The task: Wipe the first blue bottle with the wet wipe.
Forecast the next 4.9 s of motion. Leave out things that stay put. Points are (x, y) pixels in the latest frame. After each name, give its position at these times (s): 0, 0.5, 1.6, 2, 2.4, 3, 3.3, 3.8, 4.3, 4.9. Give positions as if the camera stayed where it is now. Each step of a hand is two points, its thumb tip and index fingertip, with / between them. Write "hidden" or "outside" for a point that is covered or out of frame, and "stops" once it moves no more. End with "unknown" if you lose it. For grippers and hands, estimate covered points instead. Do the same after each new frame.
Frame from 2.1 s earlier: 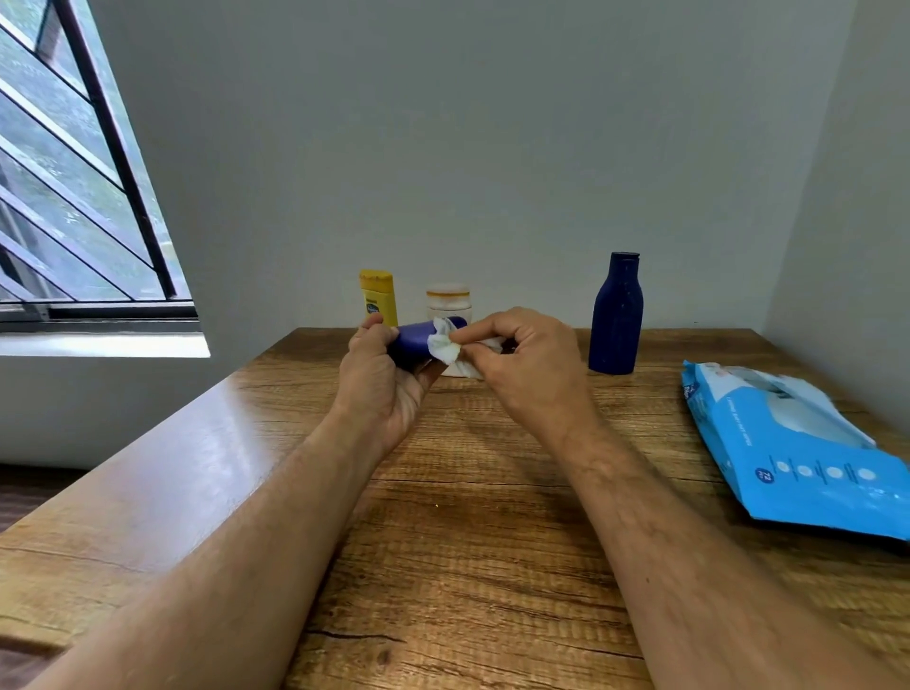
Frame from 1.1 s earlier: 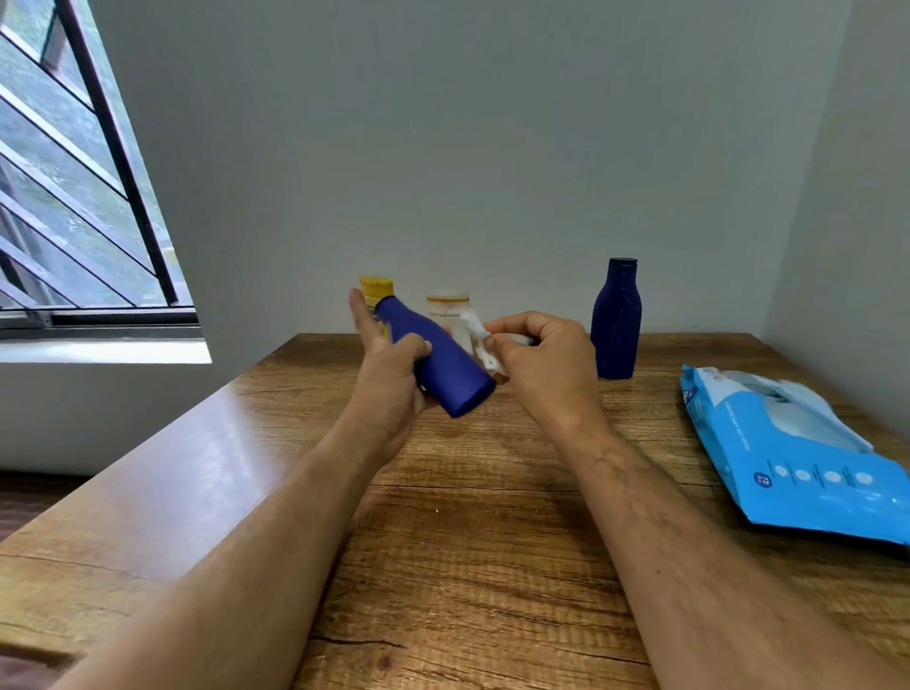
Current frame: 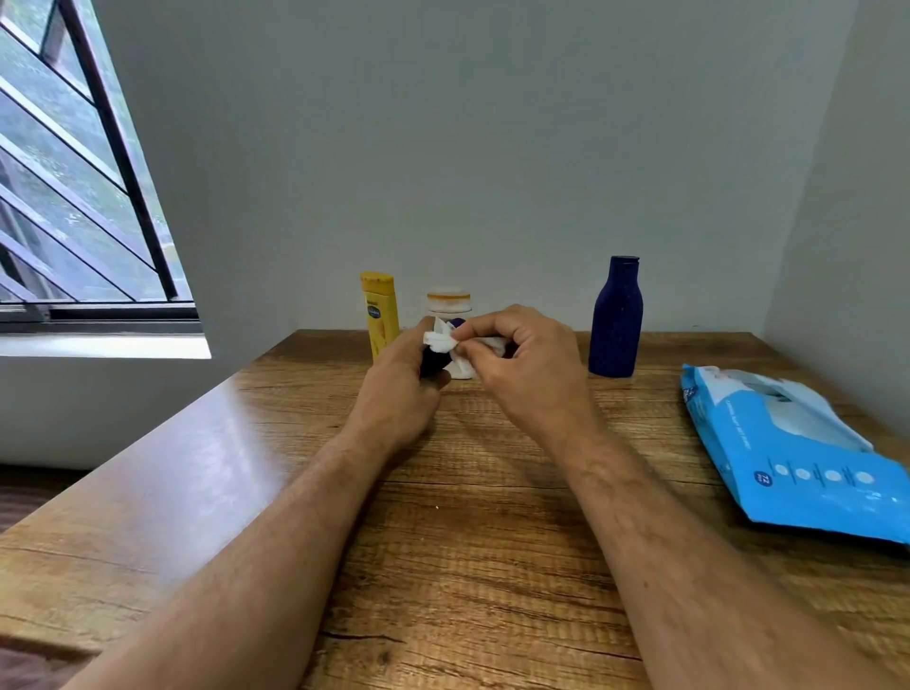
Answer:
dark blue bottle: (435, 356) (444, 350) (447, 344) (460, 375) (452, 370) (431, 353) (417, 349) (417, 348) (418, 341) (410, 344)
white wet wipe: (445, 341) (485, 328) (476, 326) (481, 313) (490, 318) (440, 364) (450, 350) (423, 388) (423, 368) (415, 413)
left hand: (442, 372)/(461, 342) (441, 381)/(456, 330) (455, 367)/(451, 300) (471, 347)/(464, 315) (487, 348)/(461, 332) (413, 315)/(443, 331) (392, 317)/(422, 325) (394, 315)/(429, 333) (407, 313)/(426, 322) (398, 315)/(425, 326)
right hand: (458, 341)/(453, 330) (492, 323)/(492, 318) (491, 321)/(489, 315) (490, 309)/(491, 303) (494, 308)/(495, 302) (452, 366)/(442, 353) (459, 350)/(449, 342) (437, 381)/(425, 371) (439, 358)/(425, 351) (431, 402)/(413, 399)

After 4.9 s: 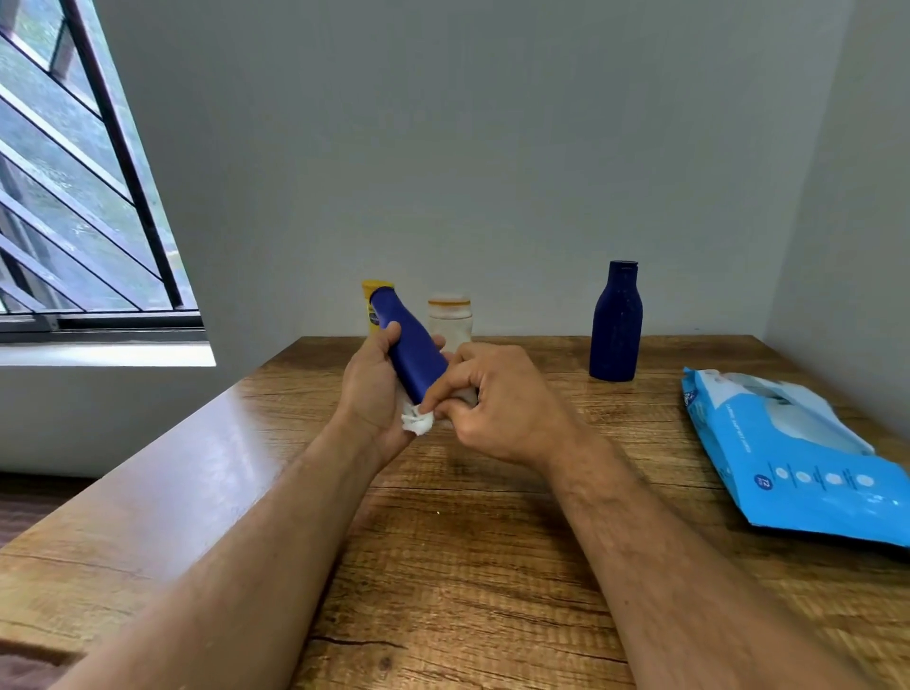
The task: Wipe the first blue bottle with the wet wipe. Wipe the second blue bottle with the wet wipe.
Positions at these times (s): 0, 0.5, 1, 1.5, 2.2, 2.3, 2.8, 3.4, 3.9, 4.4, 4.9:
dark blue bottle: (412, 351) (429, 352) (468, 356) (523, 333) (539, 321) stops
dark blue bottle: (616, 324) (616, 324) (616, 324) (616, 324) (616, 324) (616, 324) (616, 324) (616, 324) (616, 324) (616, 324) (639, 326)
white wet wipe: (418, 420) (496, 340) (536, 335) (580, 321) (599, 323) (591, 324) (592, 324) (606, 326) (681, 303) (700, 305) (702, 304)
left hand: (401, 323)/(428, 333) (410, 331)/(430, 331) (500, 359)/(461, 333) (548, 360)/(498, 331) (560, 359)/(517, 344) (556, 356)/(513, 343) (561, 370)/(511, 347) (561, 398)/(509, 367) (621, 354)/(576, 312) (643, 267)/(588, 227) (654, 266)/(619, 258)
right hand: (434, 409)/(416, 406) (503, 329)/(500, 321) (547, 321)/(549, 312) (596, 315)/(596, 305) (613, 315)/(614, 307) (605, 315)/(606, 307) (609, 318)/(610, 309) (619, 319)/(621, 312) (701, 300)/(699, 295) (719, 307)/(717, 300) (723, 306)/(722, 300)

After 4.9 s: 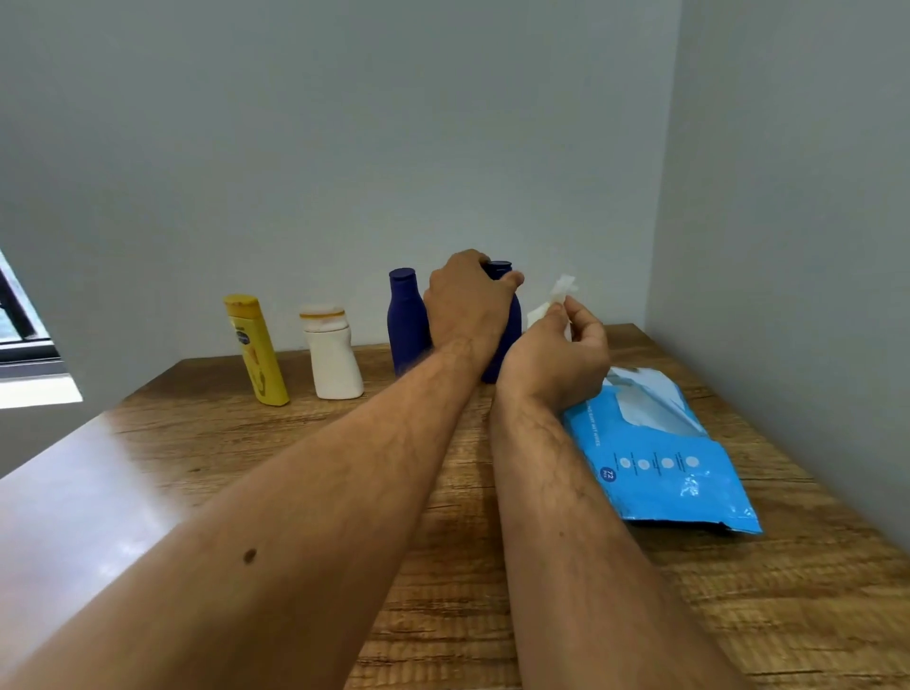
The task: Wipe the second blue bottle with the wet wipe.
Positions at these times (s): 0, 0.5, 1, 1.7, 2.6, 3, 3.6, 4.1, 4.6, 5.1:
dark blue bottle: (506, 324) (373, 368) (330, 405) (312, 398) (273, 392) (307, 411) (304, 407) (286, 394) (315, 409) (308, 396)
white wet wipe: (553, 300) (436, 304) (375, 347) (340, 356) (304, 418) (320, 358) (307, 389) (305, 430) (322, 363) (317, 394)
left hand: (515, 263)/(485, 256) (386, 287)/(366, 294) (321, 314)/(344, 335) (303, 328)/(324, 328) (248, 319)/(278, 336) (322, 327)/(345, 348) (302, 327)/(330, 345) (284, 333)/(305, 340) (332, 345)/(343, 346) (309, 335)/(333, 337)
right hand: (571, 301)/(571, 294) (445, 296)/(442, 285) (377, 340)/(370, 332) (350, 349)/(339, 332) (320, 410)/(300, 403) (337, 352)/(325, 342) (323, 381)/(312, 374) (320, 421)/(306, 417) (338, 360)/(328, 350) (331, 384)/(319, 378)

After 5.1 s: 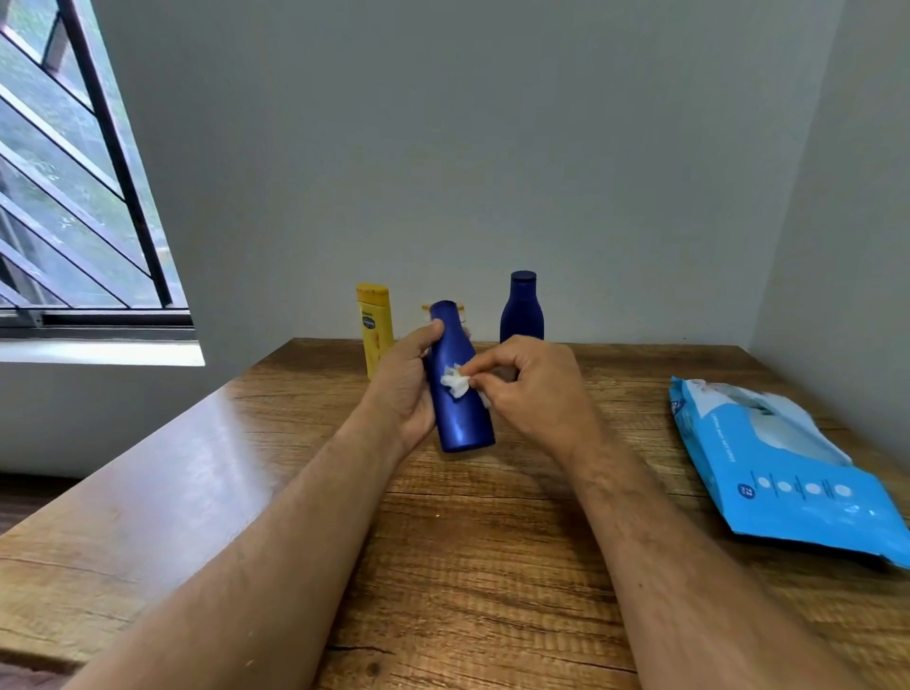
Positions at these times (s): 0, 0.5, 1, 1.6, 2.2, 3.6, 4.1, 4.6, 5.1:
dark blue bottle: (455, 381) (429, 366) (468, 388) (477, 392) (429, 362) (442, 389) (465, 391) (449, 385) (451, 384)
white wet wipe: (456, 381) (446, 416) (456, 382) (460, 360) (458, 411) (452, 402) (465, 349) (456, 389) (460, 390)
left hand: (448, 327)/(464, 331) (413, 316)/(427, 320) (452, 331)/(472, 335) (466, 338)/(481, 337) (405, 319)/(420, 319) (439, 323)/(427, 330) (457, 313)/(456, 324) (430, 314)/(425, 321) (439, 316)/(440, 320)
right hand: (470, 373)/(460, 367) (460, 406)/(448, 403) (470, 373)/(454, 364) (477, 350)/(462, 340) (469, 396)/(452, 395) (464, 395)/(450, 389) (478, 345)/(469, 338) (468, 380)/(458, 376) (475, 379)/(461, 375)

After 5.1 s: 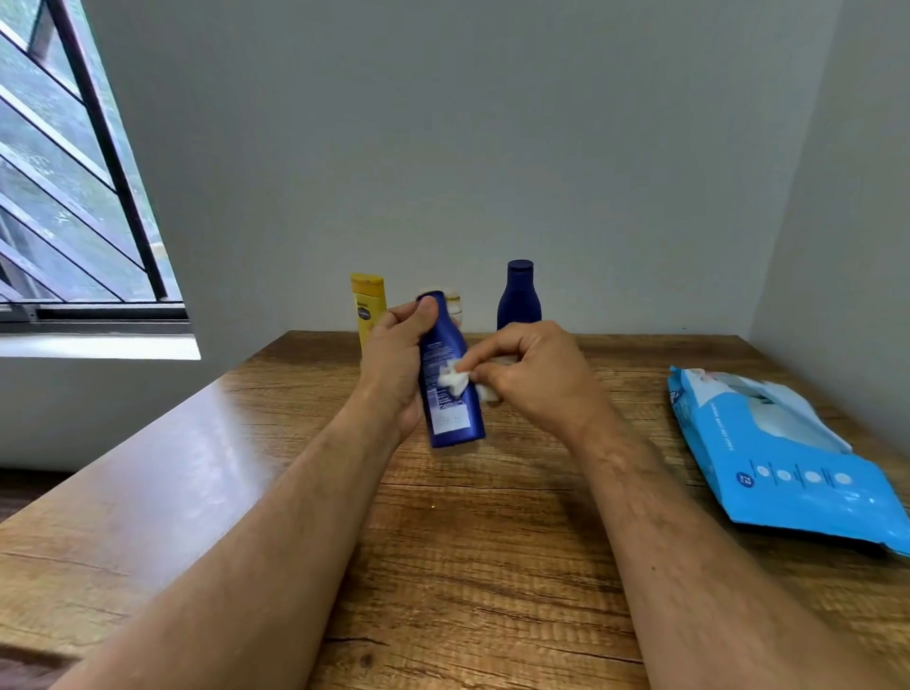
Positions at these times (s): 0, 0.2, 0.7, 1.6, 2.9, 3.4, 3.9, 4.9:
dark blue bottle: (446, 374) (425, 365) (453, 378) (438, 364) (433, 344) (471, 370) (457, 357) (453, 375)
white wet wipe: (455, 380) (453, 413) (456, 366) (455, 393) (439, 398) (450, 353) (445, 382) (444, 357)
left hand: (434, 305)/(435, 310) (402, 298)/(398, 309) (433, 308)/(445, 321) (423, 304)/(430, 309) (415, 294)/(425, 299) (460, 315)/(473, 316) (443, 310)/(455, 308) (458, 310)/(456, 304)
right hand: (470, 368)/(456, 364) (467, 398)/(451, 397) (471, 359)/(461, 354) (468, 383)/(456, 376) (455, 381)/(439, 375) (471, 339)/(457, 327) (463, 364)/(446, 357) (461, 349)/(447, 339)

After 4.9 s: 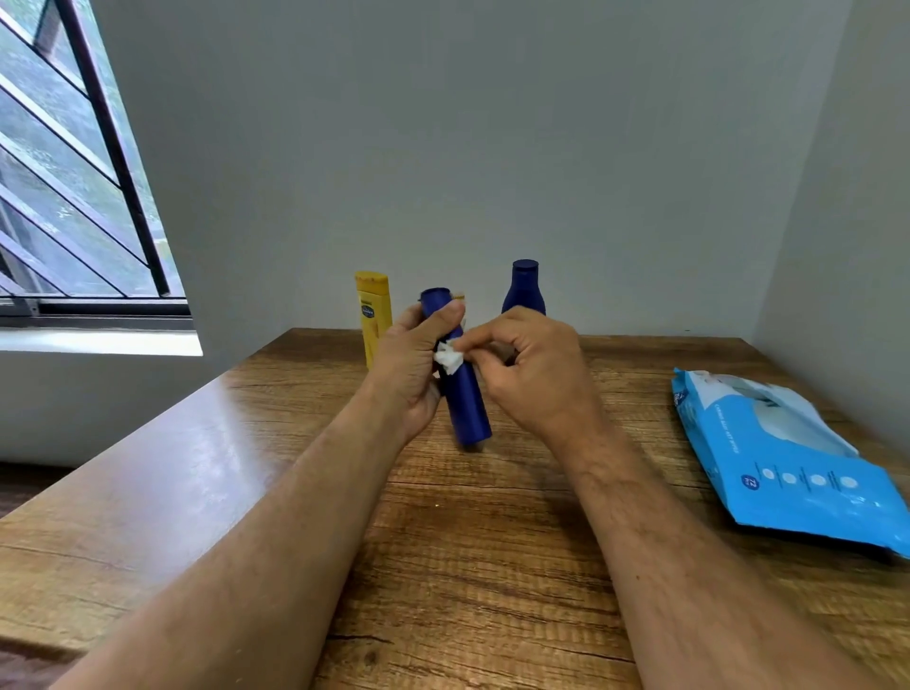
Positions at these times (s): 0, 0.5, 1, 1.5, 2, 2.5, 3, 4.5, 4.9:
dark blue bottle: (458, 376) (455, 381) (437, 374) (441, 365) (432, 339) (429, 337) (429, 337) (449, 307) (465, 341)
white wet wipe: (449, 357) (455, 367) (459, 393) (462, 395) (484, 318) (466, 329) (461, 330) (503, 303) (476, 335)
left hand: (463, 310)/(461, 304) (449, 316)/(456, 333) (431, 313)/(424, 326) (411, 317)/(440, 330) (384, 317)/(405, 324) (388, 319)/(404, 336) (407, 322)/(418, 329) (464, 329)/(459, 280) (461, 364)/(479, 306)
right hand: (467, 349)/(453, 339) (470, 359)/(458, 356) (473, 384)/(459, 384) (478, 387)/(462, 382) (494, 320)/(493, 308) (477, 333)/(468, 319) (478, 330)/(469, 315) (512, 300)/(508, 284) (497, 327)/(482, 315)

